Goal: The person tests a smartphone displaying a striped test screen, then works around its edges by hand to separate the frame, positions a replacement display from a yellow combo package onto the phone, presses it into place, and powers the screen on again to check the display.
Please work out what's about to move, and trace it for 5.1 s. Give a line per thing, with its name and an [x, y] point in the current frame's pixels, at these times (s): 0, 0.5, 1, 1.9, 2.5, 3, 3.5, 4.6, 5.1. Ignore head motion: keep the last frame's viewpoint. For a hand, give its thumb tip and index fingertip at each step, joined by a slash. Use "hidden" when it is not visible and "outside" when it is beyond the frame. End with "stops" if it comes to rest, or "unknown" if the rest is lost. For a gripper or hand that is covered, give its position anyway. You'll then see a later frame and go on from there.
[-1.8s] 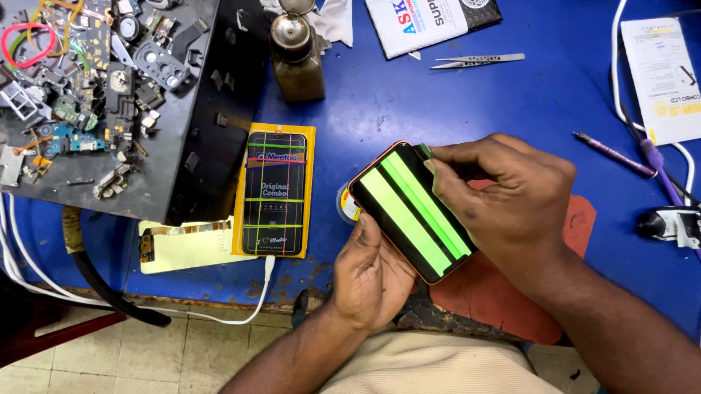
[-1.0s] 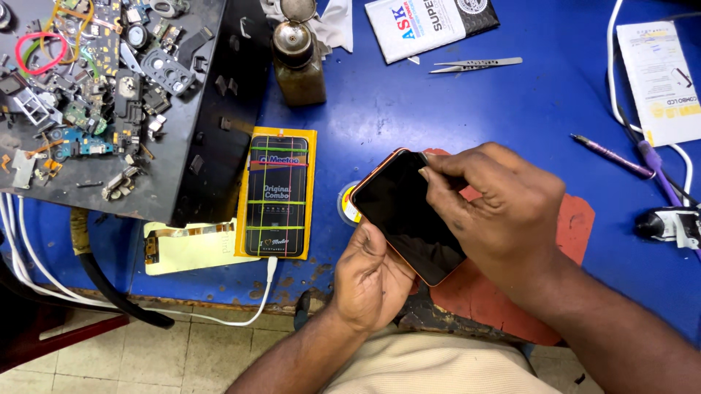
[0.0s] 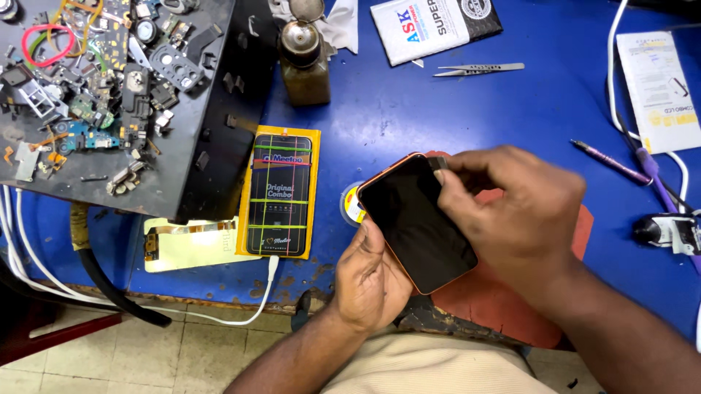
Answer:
smartphone with orange frame: [417, 223] [414, 233] [414, 226] [430, 247] [425, 252] [434, 243] [456, 241] [447, 242] [444, 237]
metal razor blade: [436, 163] [376, 38] [303, 41] [422, 206] [410, 220] [463, 177] [509, 222] hidden [413, 181]
left hand: [369, 219]/[408, 188] [372, 215]/[422, 190] [374, 208]/[425, 186] [379, 205]/[449, 203] [378, 205]/[445, 218] [382, 200]/[455, 208] [437, 289]/[425, 211] [415, 286]/[407, 199] [394, 269]/[390, 255]
right hand: [443, 173]/[451, 162] [407, 50]/[390, 28] [336, 47]/[319, 41] [454, 180]/[421, 187] [425, 210]/[410, 203] [466, 176]/[457, 170] [515, 225]/[511, 217] [341, 43]/[354, 51] [432, 180]/[421, 172]

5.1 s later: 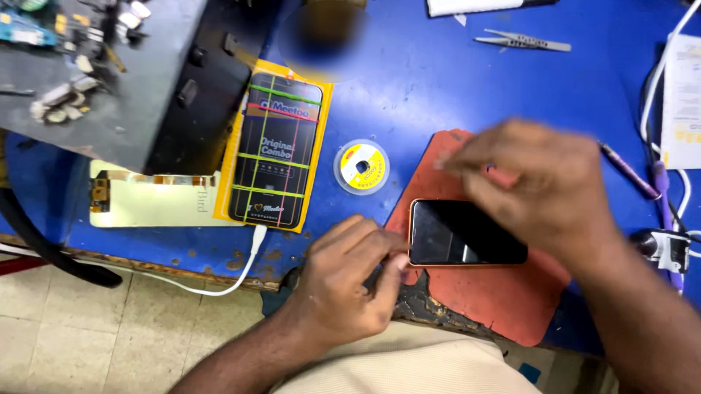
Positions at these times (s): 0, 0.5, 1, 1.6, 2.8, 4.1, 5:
metal razor blade: [442, 162] [436, 195] [427, 198] [469, 196] hidden [484, 197] [561, 170]
left hand: [401, 259]/[403, 244] [403, 261]/[402, 254] [416, 277]/[414, 212] [417, 277]/[419, 199] stops
right hand: [465, 165]/[456, 154] [450, 212]/[444, 194] [446, 217]/[440, 196] [484, 209]/[479, 191] [504, 102]/[499, 97] [497, 213]/[496, 196] [573, 173]/[571, 163]

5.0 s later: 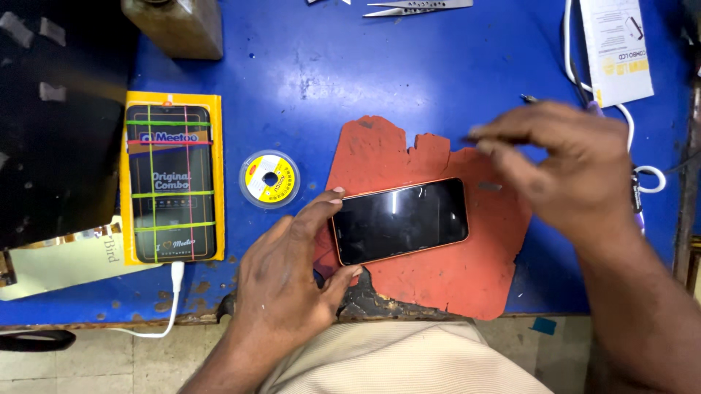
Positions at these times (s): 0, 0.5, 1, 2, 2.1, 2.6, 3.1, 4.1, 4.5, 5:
metal razor blade: [469, 140] hidden hidden [461, 189] [461, 188] [463, 194] [465, 204] [459, 187] [484, 210] [468, 241]
left hand: [355, 276]/[332, 204] [351, 282]/[331, 204] [351, 284]/[331, 206] [372, 295]/[350, 218] [371, 295]/[350, 218] [370, 295]/[349, 218] [369, 295]/[349, 218] [365, 294]/[349, 220] [365, 289]/[348, 219] [358, 274]/[335, 203]

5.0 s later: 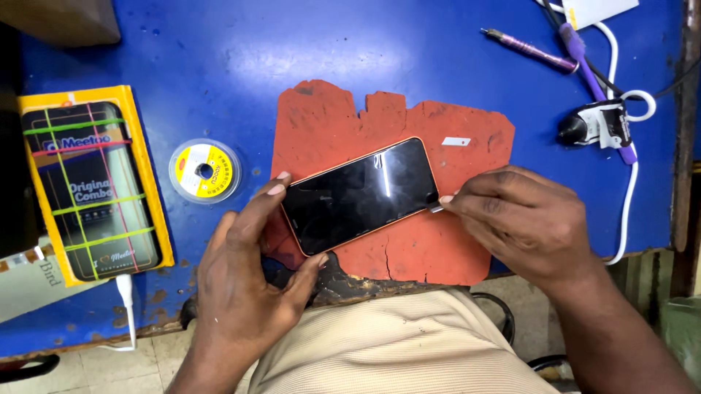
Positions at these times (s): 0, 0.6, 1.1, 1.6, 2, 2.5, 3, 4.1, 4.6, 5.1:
metal razor blade: [437, 206] [428, 212] [422, 216] [415, 219] [419, 215] [405, 223] [366, 236] [350, 246] [350, 247] [343, 246]
right hand: [458, 209]/[453, 197] [451, 216]/[444, 204] [443, 219]/[436, 206] [434, 220]/[430, 208] [432, 212]/[433, 206] [419, 223]/[417, 213] [381, 243]/[382, 228] [380, 260]/[364, 236] [378, 258]/[364, 238] [369, 259]/[355, 239]

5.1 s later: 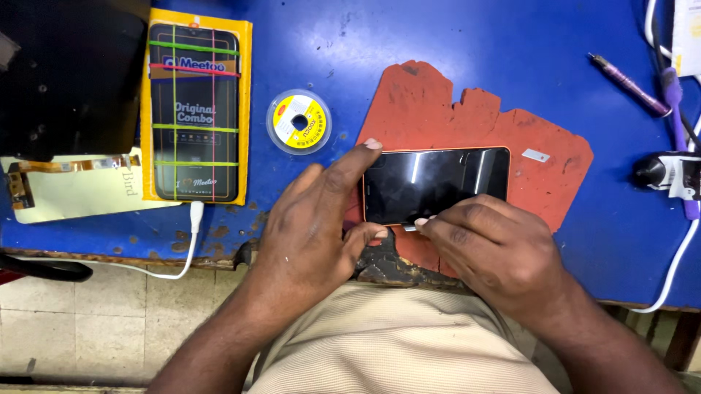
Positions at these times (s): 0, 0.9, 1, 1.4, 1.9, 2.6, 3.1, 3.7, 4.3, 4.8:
smartphone with orange frame: [436, 186] [434, 187] [434, 187] [434, 188] [432, 189] [427, 190] [426, 190] [448, 187] [469, 194] [470, 200]
metal razor blade: [412, 227] [401, 232] [400, 232] [400, 232] [401, 230] [403, 229] [392, 233] [419, 240] [566, 168] [571, 168]
left hand: [384, 237]/[370, 144] [385, 233]/[370, 140] [384, 234]/[370, 140] [380, 233]/[369, 139] [363, 238]/[369, 142] [362, 237]/[367, 145] [366, 238]/[368, 145] [379, 250]/[379, 146] [412, 245]/[430, 165] [414, 232]/[379, 139]
right hand: [434, 245]/[429, 222] [409, 246]/[416, 227] [408, 247]/[417, 228] [407, 246]/[416, 230] [408, 251]/[414, 230] [411, 248]/[411, 226] [400, 250]/[395, 228] [435, 243]/[432, 227] [573, 175]/[587, 155] [497, 237]/[511, 158]

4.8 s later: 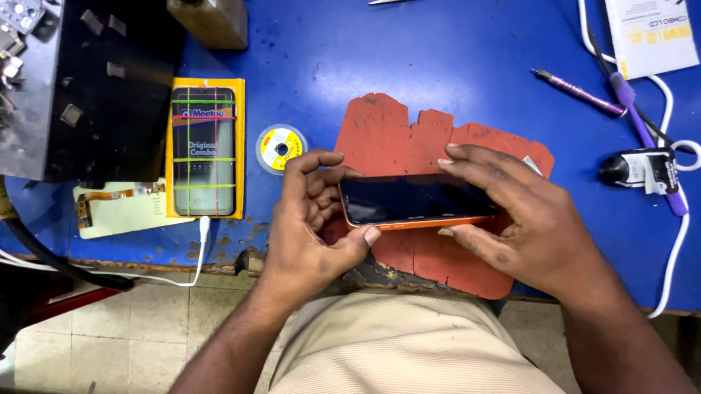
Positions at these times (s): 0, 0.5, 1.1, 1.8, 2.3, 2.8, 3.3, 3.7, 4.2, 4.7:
smartphone with orange frame: [418, 201] [420, 209] [412, 224] [391, 196] [384, 190] [388, 192] [391, 184] [397, 179] [392, 179] [365, 189]
left hand: [373, 232]/[337, 156] [375, 250]/[346, 156] [356, 256]/[354, 186] [339, 212]/[343, 153] [324, 197]/[339, 150] [326, 194]/[344, 149] [326, 183]/[350, 138] [328, 180]/[352, 136] [328, 169]/[347, 130] [302, 148]/[327, 120]
right hand: [452, 234]/[446, 162] [437, 254]/[430, 161] [426, 255]/[430, 184] [385, 252]/[419, 152] [381, 243]/[426, 147] [394, 241]/[416, 150] [388, 237]/[424, 143] [383, 240]/[433, 129] [379, 244]/[430, 134] [407, 273]/[399, 166]

